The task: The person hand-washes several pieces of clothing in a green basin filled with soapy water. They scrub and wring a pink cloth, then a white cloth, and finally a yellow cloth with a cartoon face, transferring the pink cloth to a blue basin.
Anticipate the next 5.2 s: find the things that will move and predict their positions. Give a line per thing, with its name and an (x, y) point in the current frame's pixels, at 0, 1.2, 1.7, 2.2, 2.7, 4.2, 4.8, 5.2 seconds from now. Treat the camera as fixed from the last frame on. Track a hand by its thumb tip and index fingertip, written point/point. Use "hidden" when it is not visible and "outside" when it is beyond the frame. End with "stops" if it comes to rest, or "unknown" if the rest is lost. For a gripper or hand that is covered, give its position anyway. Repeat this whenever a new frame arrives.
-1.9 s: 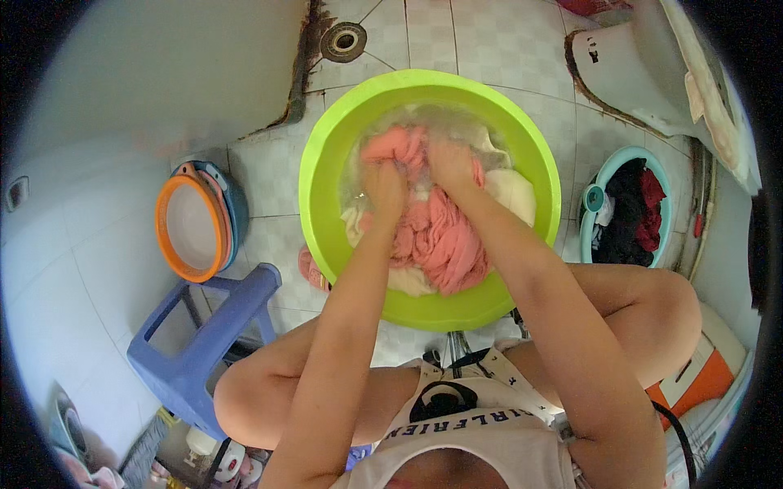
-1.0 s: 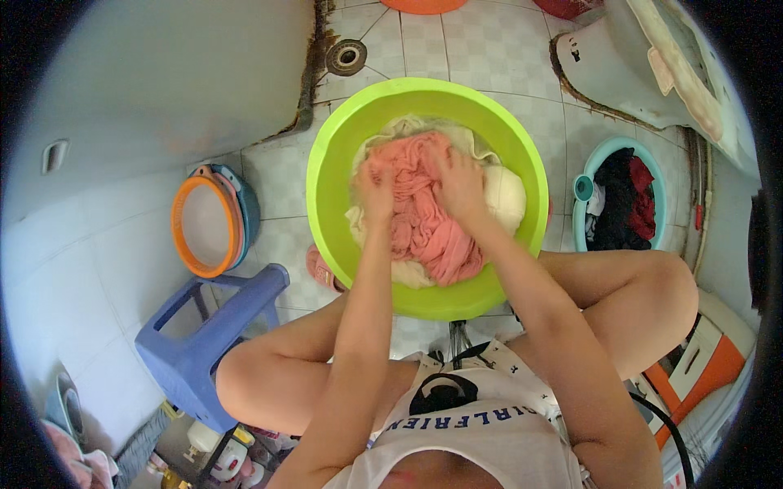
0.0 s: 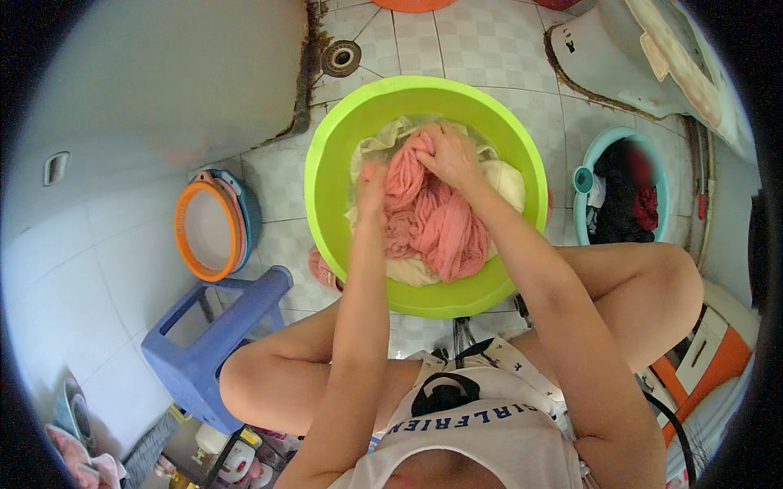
pink cloth: (428, 208) (423, 205) (418, 212) (422, 205) (427, 229) (404, 195) (399, 239) (394, 256)
left hand: (387, 168)/(386, 162) (400, 175)/(384, 164) (402, 171)/(385, 153) (429, 201)/(426, 180) (394, 205)/(425, 198) (386, 222)/(413, 216) (381, 226)/(424, 202) (370, 251)/(394, 207)
right hand: (422, 158)/(425, 136) (424, 172)/(428, 143) (411, 142)/(418, 134) (400, 143)/(383, 141) (424, 262)/(408, 238) (422, 242)/(419, 206) (434, 269)/(415, 260) (424, 310)/(407, 305)

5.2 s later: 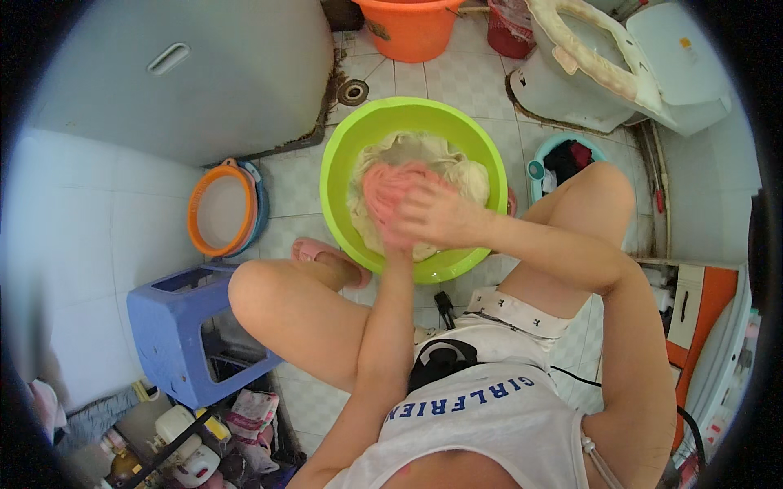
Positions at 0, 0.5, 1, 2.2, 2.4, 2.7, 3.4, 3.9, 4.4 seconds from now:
pink cloth: (394, 196) (403, 194) (397, 191) (398, 191) (396, 191) (402, 189) (402, 199) (404, 224) (401, 228)
left hand: (374, 198)/(394, 172) (379, 184)/(400, 168) (385, 180)/(401, 178) (391, 183)/(403, 179) (392, 183)/(393, 179) (397, 182)/(401, 180) (373, 180)/(394, 168) (393, 212)/(416, 200) (427, 228)/(421, 230)
right hand: (418, 232)/(404, 223) (426, 183)/(413, 178) (419, 215)/(412, 177) (427, 207)/(412, 173) (418, 217)/(413, 192) (420, 236)/(428, 232) (420, 179)/(413, 225) (449, 174)/(407, 176) (389, 187)/(378, 193)

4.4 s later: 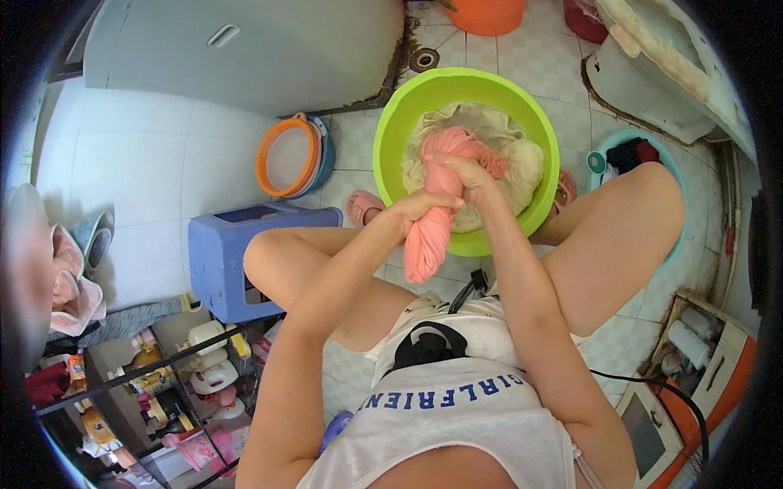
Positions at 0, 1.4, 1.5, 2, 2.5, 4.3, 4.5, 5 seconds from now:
pink cloth: (438, 196) (419, 194) (403, 194) (425, 204) (430, 217) (403, 207) (409, 207) (420, 191)
left hand: (461, 199)/(458, 201) (413, 183)/(450, 201) (412, 185)/(450, 200) (438, 179)/(463, 191) (422, 193)/(446, 210) (429, 166)/(447, 161) (442, 166)/(459, 161) (437, 177)/(449, 171)
right hand: (431, 154)/(425, 159) (453, 142)/(427, 164) (457, 146)/(419, 157) (481, 136)/(438, 131) (427, 169)/(435, 170) (422, 194)/(440, 193) (431, 179)/(443, 177) (459, 160)/(425, 163)

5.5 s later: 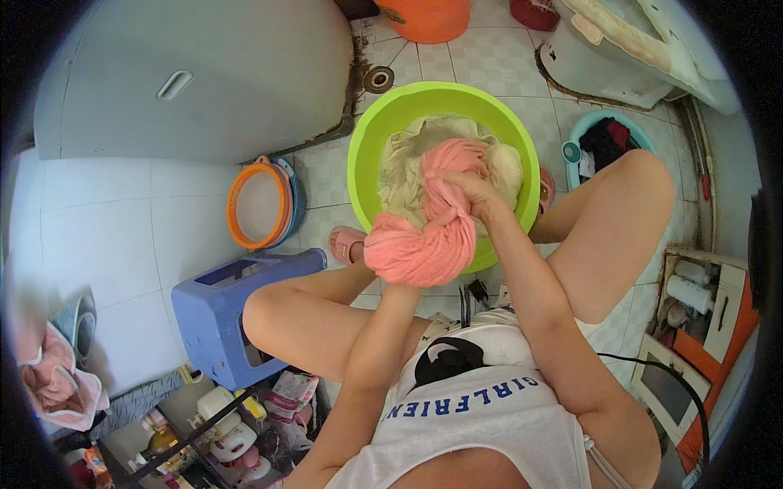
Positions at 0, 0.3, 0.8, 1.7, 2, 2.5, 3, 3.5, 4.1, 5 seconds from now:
pink cloth: (434, 229) (433, 234) (439, 229) (415, 225) (432, 225) (428, 228) (436, 230) (412, 237) (418, 223) (424, 235)
left hand: (428, 209)/(436, 200) (441, 221)/(447, 214) (455, 220)/(454, 213) (430, 201)/(445, 195) (431, 209)/(453, 205) (454, 226)/(453, 225) (455, 217)/(452, 216) (434, 202)/(435, 203) (449, 194)/(451, 196) (454, 223)/(452, 222)
right hand: (435, 169)/(428, 174) (424, 203)/(433, 195) (434, 202)/(440, 172) (443, 182)/(417, 188) (447, 174)/(424, 182) (420, 213)/(424, 202) (421, 205)/(431, 192) (422, 217)/(433, 202) (455, 174)/(419, 176) (418, 202)/(427, 180)

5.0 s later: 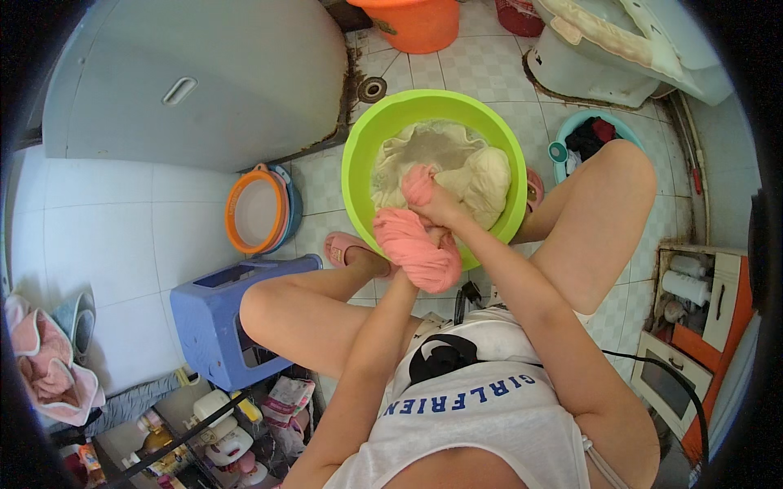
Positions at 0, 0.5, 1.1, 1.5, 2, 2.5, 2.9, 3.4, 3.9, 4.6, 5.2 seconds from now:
pink cloth: (416, 238) (421, 240) (405, 240) (410, 242) (413, 246) (411, 244) (404, 245) (394, 242) (398, 230) (397, 222) (391, 214)
left hand: (445, 226)/(443, 225) (453, 230)/(447, 228) (437, 214)/(432, 215) (444, 215)/(453, 219) (456, 226)/(451, 234) (449, 225)/(442, 229) (448, 214)/(435, 205) (426, 212)/(434, 221) (437, 219)/(432, 215) (424, 212)/(417, 203) (400, 211)/(396, 200)
right hand: (409, 206)/(418, 184) (421, 201)/(438, 184) (428, 169)/(404, 183) (421, 180)/(410, 158) (417, 189)/(423, 187) (411, 180)/(419, 175) (429, 162)/(420, 165) (410, 189)/(392, 180) (397, 173)/(410, 181) (417, 156)/(416, 176) (410, 154)/(396, 145)

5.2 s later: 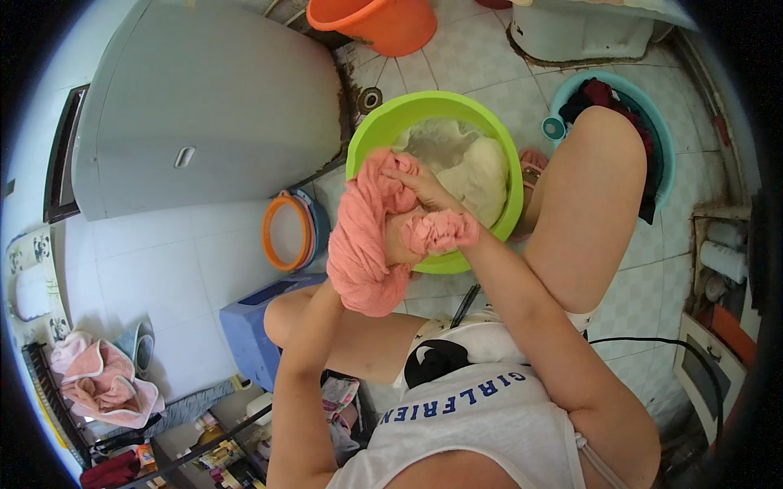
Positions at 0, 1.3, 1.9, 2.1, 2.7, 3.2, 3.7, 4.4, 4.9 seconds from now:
pink cloth: (377, 230) (615, 119) (642, 102) (625, 93) (615, 131) (610, 121) stops
cream white cloth: (471, 183) (471, 183) (471, 183) (471, 183) (471, 183) (471, 183) (431, 191) (414, 187) (420, 186)
left hand: (391, 223)/(390, 212) (573, 153)/(579, 135) (477, 170)/(479, 167) (463, 173)/(465, 171) (476, 175)/(477, 173) (449, 200)/(443, 192) (444, 221)/(425, 197) (408, 183)/(423, 186) (458, 202)/(433, 176)
right hand: (388, 169)/(379, 162) (598, 149)/(591, 155) (601, 62)/(630, 50) (628, 99)/(648, 79) (627, 159)/(628, 147) (487, 138)/(485, 123) (460, 202)/(448, 164) (436, 164)/(443, 154) (446, 191)/(448, 165)

